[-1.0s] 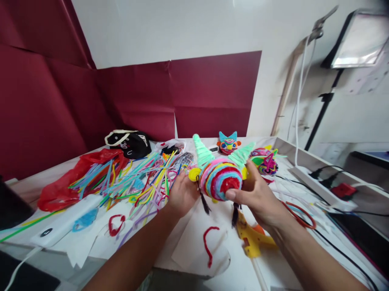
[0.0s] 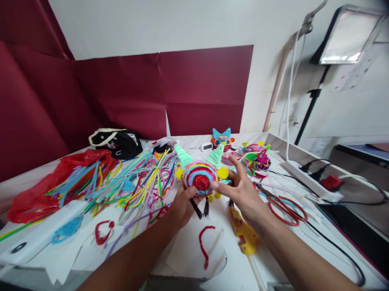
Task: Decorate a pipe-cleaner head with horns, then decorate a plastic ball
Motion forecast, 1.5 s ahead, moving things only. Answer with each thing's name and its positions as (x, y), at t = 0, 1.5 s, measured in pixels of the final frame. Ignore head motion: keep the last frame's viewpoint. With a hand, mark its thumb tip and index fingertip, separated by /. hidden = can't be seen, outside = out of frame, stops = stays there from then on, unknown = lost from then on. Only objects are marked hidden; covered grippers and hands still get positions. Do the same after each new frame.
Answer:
left hand: (195, 186)/(199, 173) (191, 178)/(193, 175)
right hand: (212, 183)/(228, 157) (216, 200)/(207, 200)

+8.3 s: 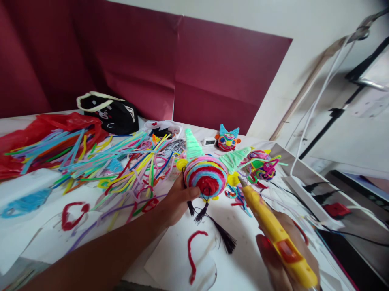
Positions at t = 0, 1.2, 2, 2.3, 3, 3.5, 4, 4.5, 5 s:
striped pipe-cleaner head with green horns: (206, 175) (204, 171) (198, 166) (198, 166) (198, 167) stops
dark purple tassel: (226, 238) (226, 238) (226, 238) (228, 245) (231, 210) (227, 199) (226, 201) (227, 202) (215, 196)
left hand: (201, 189)/(202, 168) (197, 181)/(199, 179) (192, 175)/(196, 170) (193, 175)/(196, 171) (194, 176)/(195, 162) (195, 178)/(198, 159) stops

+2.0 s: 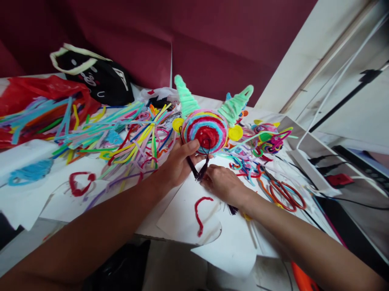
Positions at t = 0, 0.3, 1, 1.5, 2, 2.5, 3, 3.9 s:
dark purple tassel: (232, 209) (233, 208) (247, 174) (242, 165) (241, 166) (243, 166) (228, 160) (227, 160)
left hand: (200, 141)/(202, 138) (200, 141)/(201, 139) (201, 142)/(201, 129) (204, 144)/(205, 125) (203, 146)/(204, 129) (206, 146)/(205, 125) (203, 146)/(203, 129) (206, 146)/(207, 130)
right hand: (204, 181)/(205, 181) (204, 181)/(204, 185) (252, 148)/(248, 150) (246, 136)/(247, 132) (240, 136)/(241, 135) (236, 137)/(241, 140) (235, 137)/(245, 138) (236, 135)/(259, 127)

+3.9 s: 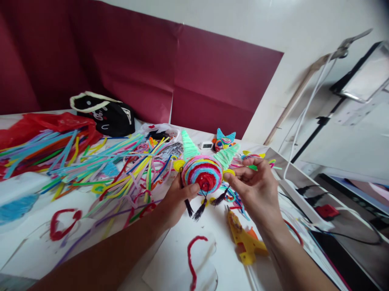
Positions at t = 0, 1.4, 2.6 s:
yellow hot glue gun: (246, 241) (246, 241) (265, 237)
dark purple tassel: (219, 198) (202, 211) (203, 212)
left hand: (201, 183)/(202, 167) (196, 177)/(197, 166) (198, 180)/(192, 162)
right hand: (227, 172)/(245, 165) (234, 192)/(233, 197) (263, 242)/(256, 220)

